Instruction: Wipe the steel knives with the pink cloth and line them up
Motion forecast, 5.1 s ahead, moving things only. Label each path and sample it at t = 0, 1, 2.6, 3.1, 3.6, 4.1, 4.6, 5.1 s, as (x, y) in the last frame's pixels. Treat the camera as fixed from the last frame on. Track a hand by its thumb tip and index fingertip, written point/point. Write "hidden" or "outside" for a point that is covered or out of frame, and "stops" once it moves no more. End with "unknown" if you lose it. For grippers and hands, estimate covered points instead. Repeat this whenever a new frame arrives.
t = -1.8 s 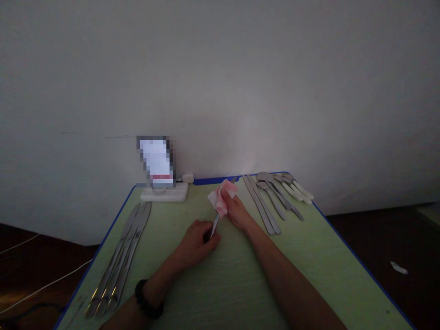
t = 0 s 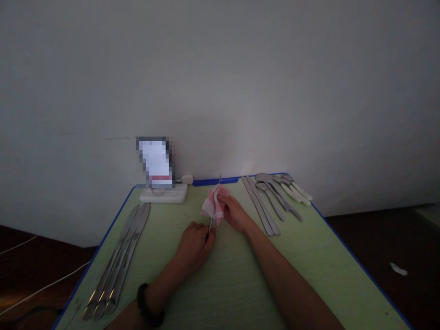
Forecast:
right hand: (217, 196)/(215, 198) (218, 194)/(213, 197) (226, 189)/(208, 201) (218, 189)/(212, 202) stops

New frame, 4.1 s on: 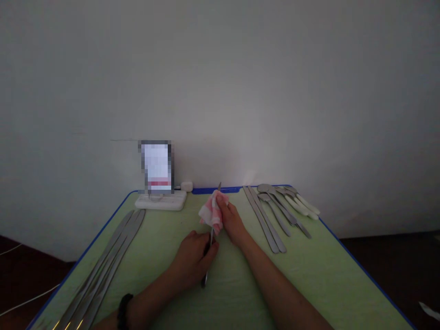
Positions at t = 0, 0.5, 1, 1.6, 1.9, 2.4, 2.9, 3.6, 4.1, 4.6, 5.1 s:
pink and white cloth: (213, 210) (214, 215) (214, 211) (222, 208) (226, 207) (220, 210) (219, 208) (218, 216) (214, 212) stops
left hand: (216, 241)/(212, 253) (214, 245)/(212, 256) (217, 240)/(212, 256) (218, 245)/(208, 262) (221, 247)/(208, 263) (220, 243)/(209, 260) (219, 241)/(210, 261) (218, 242)/(210, 261) (215, 236)/(209, 256) stops
right hand: (218, 195)/(210, 207) (218, 199)/(211, 212) (219, 197)/(209, 206) (228, 193)/(223, 196) (231, 192)/(225, 195) (227, 193)/(218, 200) (226, 198)/(221, 201) (223, 209)/(218, 202) (217, 205)/(213, 204) (217, 202)/(213, 201) (214, 204)/(211, 208)

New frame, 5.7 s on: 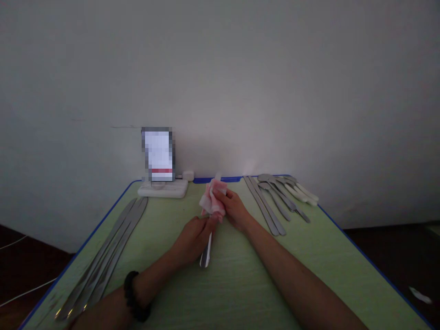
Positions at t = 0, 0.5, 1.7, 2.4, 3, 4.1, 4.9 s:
steel table knife: (211, 217) (211, 218) (220, 211) (217, 209) (223, 210) (216, 201) (220, 195)
pink and white cloth: (213, 197) (214, 199) (228, 191) (221, 194) (229, 190) (213, 198) (218, 196)
left hand: (217, 214)/(211, 237) (214, 215)/(211, 235) (219, 227)/(223, 228) (216, 219)/(215, 233) (221, 221)/(218, 239) (210, 226)/(206, 234) (212, 221)/(210, 228)
right hand: (214, 190)/(211, 192) (213, 191)/(212, 197) (232, 178)/(227, 182) (223, 183)/(218, 187) (230, 179)/(226, 183) (215, 187)/(210, 195) (221, 183)/(213, 194)

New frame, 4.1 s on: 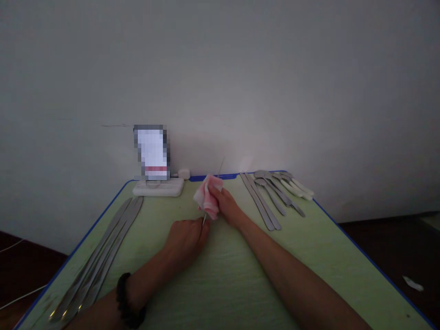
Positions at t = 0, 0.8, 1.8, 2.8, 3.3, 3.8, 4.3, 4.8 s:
steel table knife: (212, 198) (216, 192) stops
left hand: (206, 223)/(202, 231) (207, 218)/(206, 225) (209, 215)/(208, 224) (209, 216)/(208, 225) (208, 216)/(208, 225) (208, 217)/(207, 226) (208, 217)/(207, 226) (211, 217)/(206, 229)

